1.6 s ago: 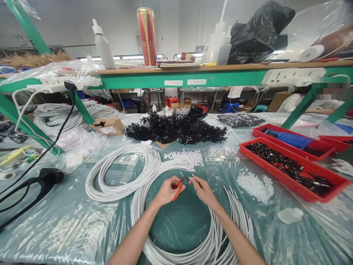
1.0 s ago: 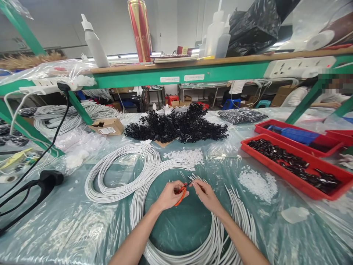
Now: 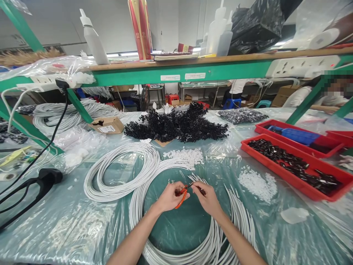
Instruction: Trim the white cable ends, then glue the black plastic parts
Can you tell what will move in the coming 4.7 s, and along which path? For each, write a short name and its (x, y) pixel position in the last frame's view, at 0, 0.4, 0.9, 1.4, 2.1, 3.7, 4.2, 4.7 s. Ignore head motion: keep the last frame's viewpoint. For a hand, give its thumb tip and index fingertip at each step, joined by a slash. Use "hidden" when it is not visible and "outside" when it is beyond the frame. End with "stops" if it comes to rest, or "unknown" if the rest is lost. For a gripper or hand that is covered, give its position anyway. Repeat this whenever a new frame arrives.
orange-handled cutters: (183, 194) (183, 193) (182, 194) (181, 195) (180, 188) (171, 180) stops
white cable: (200, 189) (199, 189) (198, 191) (197, 191) (198, 191) (209, 181) hidden hidden
left hand: (192, 195)/(183, 195) (191, 194)/(183, 195) (188, 196)/(185, 196) (189, 198)/(183, 197) (187, 190)/(182, 188) (173, 182)/(172, 179) stops
right hand: (192, 184)/(191, 190) (192, 184)/(191, 188) (195, 186)/(196, 197) (193, 188)/(196, 196) (192, 186)/(193, 193) (203, 175)/(201, 179) (217, 181)/(225, 193) (223, 203)/(233, 213)

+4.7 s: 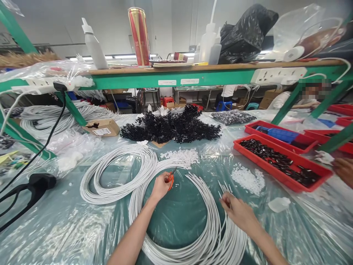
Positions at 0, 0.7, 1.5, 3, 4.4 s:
orange-handled cutters: (171, 177) (178, 187) (181, 190) (180, 191) (179, 185)
white cable: (227, 202) (193, 183) (195, 185) (195, 186) (191, 191)
left hand: (173, 180)/(171, 179) (184, 188)/(178, 188) (188, 191)/(181, 191) (188, 193)/(183, 192) (190, 190)/(182, 183)
right hand: (218, 196)/(227, 204) (189, 179)/(189, 186) (191, 182)/(191, 189) (192, 183)/(191, 191) (187, 189)/(186, 195)

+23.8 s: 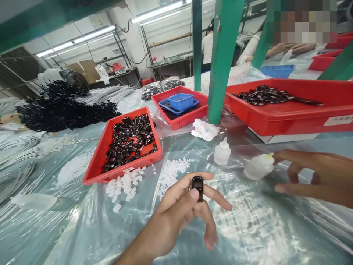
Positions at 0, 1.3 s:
glue bottle with yellow nozzle: (258, 167) (250, 178)
left hand: (199, 189)/(216, 177) (201, 185)/(205, 183)
right hand: (267, 180)/(271, 166) (251, 189)/(244, 164)

